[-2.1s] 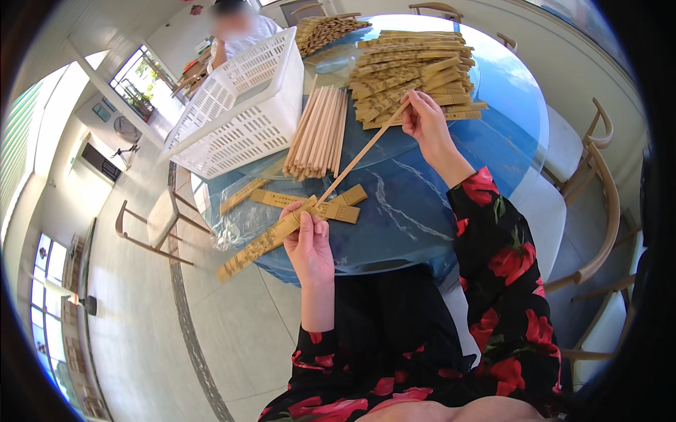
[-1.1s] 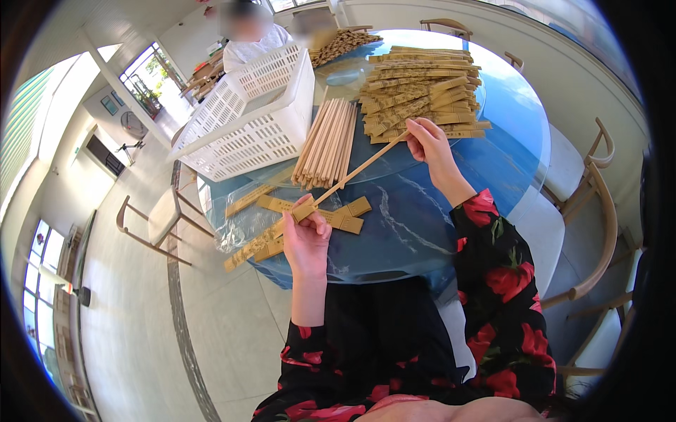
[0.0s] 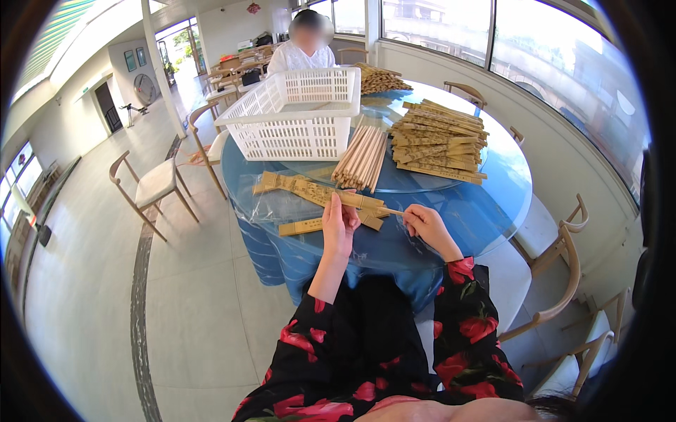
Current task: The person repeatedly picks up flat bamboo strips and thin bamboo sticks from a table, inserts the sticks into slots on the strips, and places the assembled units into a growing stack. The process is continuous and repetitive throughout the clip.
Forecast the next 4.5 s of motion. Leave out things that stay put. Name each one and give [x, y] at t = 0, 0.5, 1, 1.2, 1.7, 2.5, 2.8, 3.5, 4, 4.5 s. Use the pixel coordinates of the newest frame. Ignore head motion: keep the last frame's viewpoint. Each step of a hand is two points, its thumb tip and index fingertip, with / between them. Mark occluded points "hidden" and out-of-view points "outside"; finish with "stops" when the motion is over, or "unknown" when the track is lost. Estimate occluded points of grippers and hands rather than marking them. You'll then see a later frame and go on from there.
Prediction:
tan printed paper chopstick sleeve: [320, 195] [329, 190] [323, 192] [327, 186] [331, 187] [326, 221] [328, 219] [377, 215] [378, 218] [450, 146]
wooden chopstick: [380, 210] [388, 213] [380, 216] [387, 217] [383, 223] hidden hidden hidden hidden hidden
left hand: [333, 193]/[352, 191] [338, 191]/[353, 195] [336, 200]/[340, 203] [343, 202]/[342, 206] [348, 207]/[347, 211] [304, 197]/[316, 218] [319, 194]/[323, 218] [333, 200]/[340, 202] [353, 207]/[362, 206] [379, 224]/[381, 222]
right hand: [403, 215]/[404, 224] [405, 218]/[400, 225] [402, 224]/[396, 227] [407, 226]/[403, 230] [385, 225]/[384, 231] [384, 241]/[378, 249] [377, 245]/[376, 248] [435, 214]/[428, 212] [420, 216]/[408, 219] [469, 143]/[462, 145]

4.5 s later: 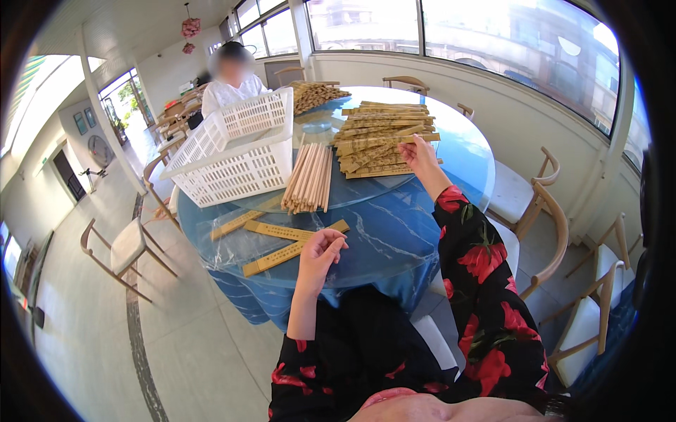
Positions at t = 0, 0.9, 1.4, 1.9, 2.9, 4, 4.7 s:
left hand: [339, 240]/[342, 237] [294, 246]/[296, 232] [299, 244]/[300, 234] [301, 243]/[302, 234] [292, 241]/[294, 237] [309, 255]/[302, 242] [307, 254]/[302, 242]
right hand: [413, 132]/[407, 136] [335, 210]/[337, 208] [332, 251]/[333, 234] [333, 242]/[336, 233] [335, 233]/[331, 231] [341, 228]/[336, 227] [335, 243]/[330, 230]

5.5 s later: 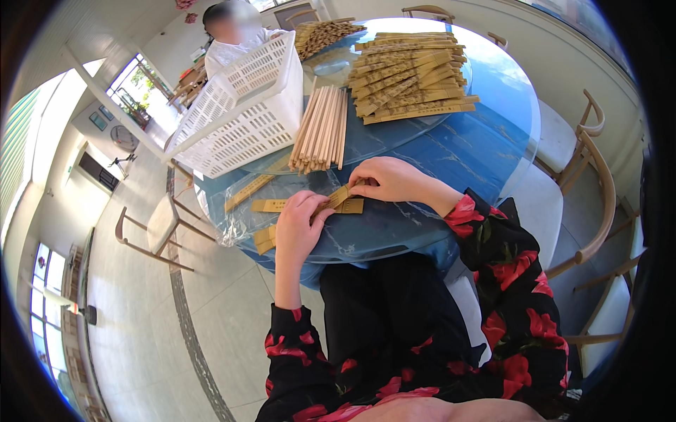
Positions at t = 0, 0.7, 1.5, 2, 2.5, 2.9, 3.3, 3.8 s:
tan printed paper chopstick sleeve: [317, 210] [317, 208] [305, 215] [237, 176] [296, 211] [301, 208] [304, 214] [304, 214]
left hand: [329, 211]/[323, 202] [325, 207]/[323, 200] [270, 232]/[270, 225] [249, 214]/[251, 213] [319, 208]/[324, 209] [349, 219]/[345, 209] [340, 210]/[338, 193] [340, 210]/[335, 195]
right hand: [354, 193]/[357, 186] [356, 181]/[355, 180] [362, 173]/[355, 172] [358, 163]/[353, 157] [347, 195]/[347, 196] [360, 187]/[359, 191] [359, 197]/[360, 198] [358, 198]/[360, 192]

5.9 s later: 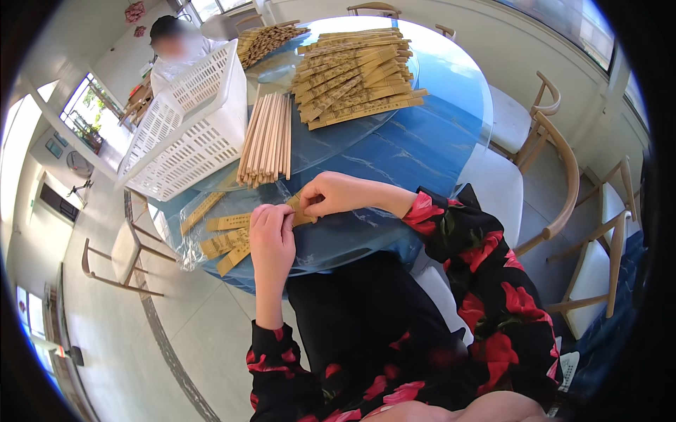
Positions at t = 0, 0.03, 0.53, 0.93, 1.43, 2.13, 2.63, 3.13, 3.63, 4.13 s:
tan printed paper chopstick sleeve: [254, 230] [257, 229] [259, 231] [258, 231] [260, 232] [260, 232] [256, 236] [253, 238] [247, 247] [241, 250]
tan printed paper chopstick sleeve: hidden hidden hidden hidden hidden hidden hidden [262, 224] [269, 241] [269, 241]
wooden chopstick: hidden hidden hidden hidden hidden hidden [289, 135] [335, 122] [325, 144] [316, 150]
left hand: [292, 214]/[291, 212] [292, 214]/[291, 212] [294, 215]/[292, 210] [303, 219]/[295, 201] [304, 221]/[297, 202] [300, 217]/[292, 205] [296, 217]/[287, 205] [289, 215]/[277, 205] [282, 213]/[270, 205] [262, 210]/[261, 212]
right hand: [312, 214]/[313, 214] [312, 214]/[313, 214] [307, 212]/[310, 208] [308, 208]/[311, 204] [307, 209]/[312, 205] [307, 177]/[301, 169] [301, 165]/[294, 162] [391, 66]/[389, 72] [367, 81]/[366, 85] [357, 88]/[357, 93]

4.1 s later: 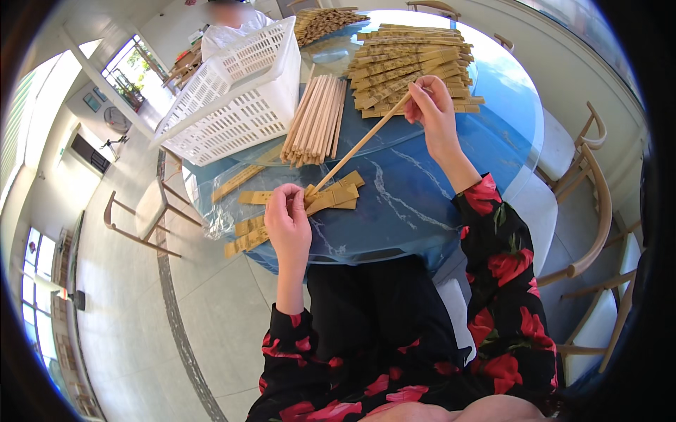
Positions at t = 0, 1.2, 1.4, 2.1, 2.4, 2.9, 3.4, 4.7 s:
tan printed paper chopstick sleeve: [269, 229] [246, 235] [252, 222] [251, 211] [244, 217] [241, 212] [251, 189] [265, 199]
wooden chopstick: [363, 140] [328, 169] [333, 162] [339, 155] [328, 164] [326, 165] [334, 155] [319, 187]
left hand: [298, 192]/[297, 194] [280, 216]/[276, 208] [278, 206]/[275, 196] [285, 189]/[284, 177] [287, 194]/[281, 180] [260, 213]/[274, 203] [260, 190]/[271, 181] [291, 203]/[304, 218]
right hand: [413, 85]/[412, 89] [382, 118]/[375, 132] [389, 115]/[381, 128] [398, 115]/[387, 125] [382, 127]/[371, 135] [384, 129]/[371, 137] [389, 129]/[377, 138] [337, 178]/[316, 175]

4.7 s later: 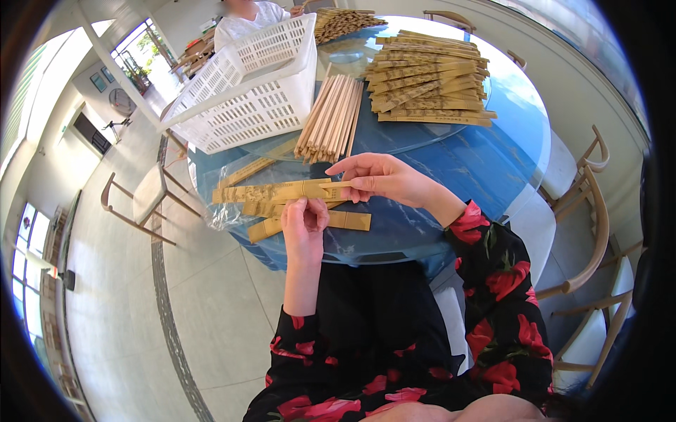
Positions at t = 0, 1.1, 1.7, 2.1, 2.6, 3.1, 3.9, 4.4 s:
wooden chopstick: hidden hidden [357, 116] [362, 117] [383, 120] [380, 134] [378, 139] [336, 172]
left hand: [301, 199]/[313, 215] [265, 195]/[280, 198] [263, 194]/[277, 193] [263, 195]/[276, 195] [259, 197]/[272, 196] [252, 200]/[265, 198] stops
right hand: [352, 177]/[331, 172] [346, 186]/[342, 191] [360, 156]/[353, 139] [359, 161]/[354, 151] [459, 88]/[452, 91] [436, 91]/[431, 97] [415, 99]/[411, 108] [360, 153]/[354, 161]

